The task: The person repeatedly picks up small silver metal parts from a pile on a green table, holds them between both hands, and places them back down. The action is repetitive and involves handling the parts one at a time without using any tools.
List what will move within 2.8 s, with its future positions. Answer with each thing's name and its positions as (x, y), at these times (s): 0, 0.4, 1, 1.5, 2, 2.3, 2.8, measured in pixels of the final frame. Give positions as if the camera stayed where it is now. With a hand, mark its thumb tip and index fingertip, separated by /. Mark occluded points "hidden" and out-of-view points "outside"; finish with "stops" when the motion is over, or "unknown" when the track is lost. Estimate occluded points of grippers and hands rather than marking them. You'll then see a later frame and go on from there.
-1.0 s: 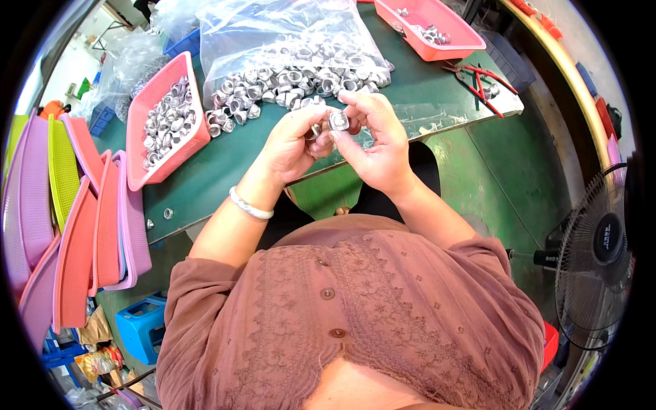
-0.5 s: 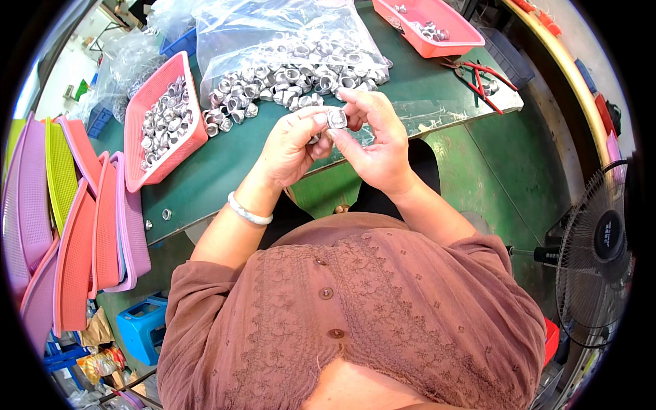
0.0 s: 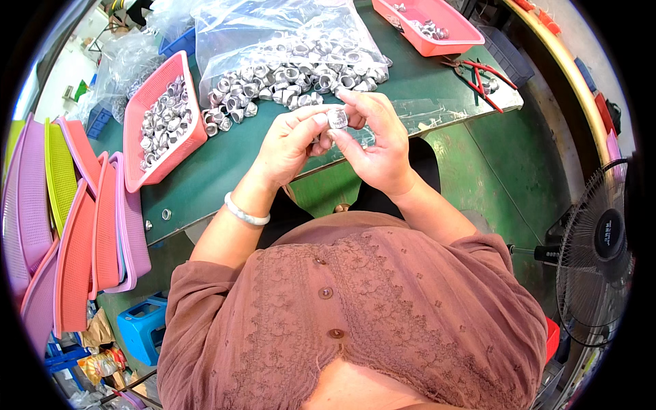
silver square-faced metal ring: (337, 118) (337, 119) (330, 120) (330, 117) (327, 122) (325, 125) (323, 128)
left hand: (323, 116)/(342, 109) (323, 120)/(341, 112) (321, 120)/(328, 124) (324, 128)/(329, 122) (323, 138)/(324, 128) (323, 142)/(326, 137) (324, 146)/(327, 143)

